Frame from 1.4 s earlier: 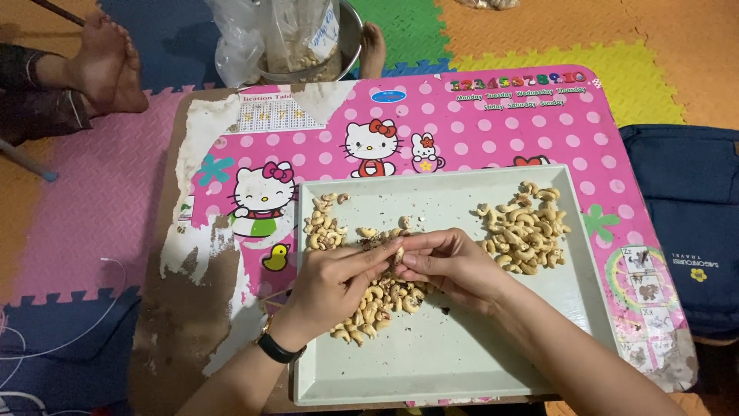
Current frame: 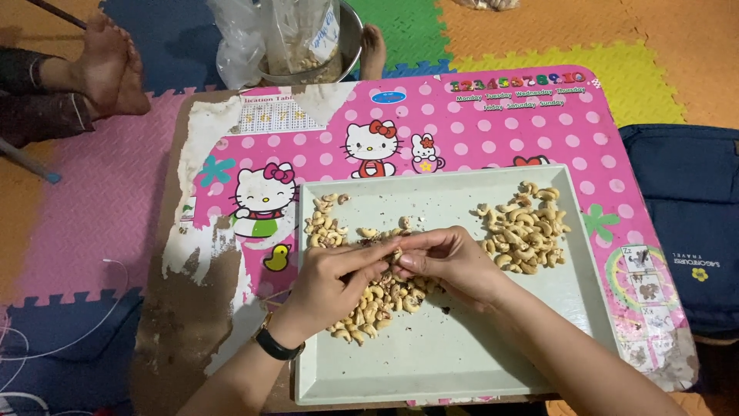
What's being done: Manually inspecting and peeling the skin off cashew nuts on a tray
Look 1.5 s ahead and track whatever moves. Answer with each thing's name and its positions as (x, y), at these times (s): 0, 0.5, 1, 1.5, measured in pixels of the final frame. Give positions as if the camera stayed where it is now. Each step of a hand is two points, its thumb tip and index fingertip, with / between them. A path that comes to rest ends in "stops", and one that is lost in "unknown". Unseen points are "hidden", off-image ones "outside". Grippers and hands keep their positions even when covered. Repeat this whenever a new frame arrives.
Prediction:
left hand: (379, 261)/(398, 242) (376, 258)/(397, 246) (377, 258)/(401, 248) (372, 250)/(380, 249)

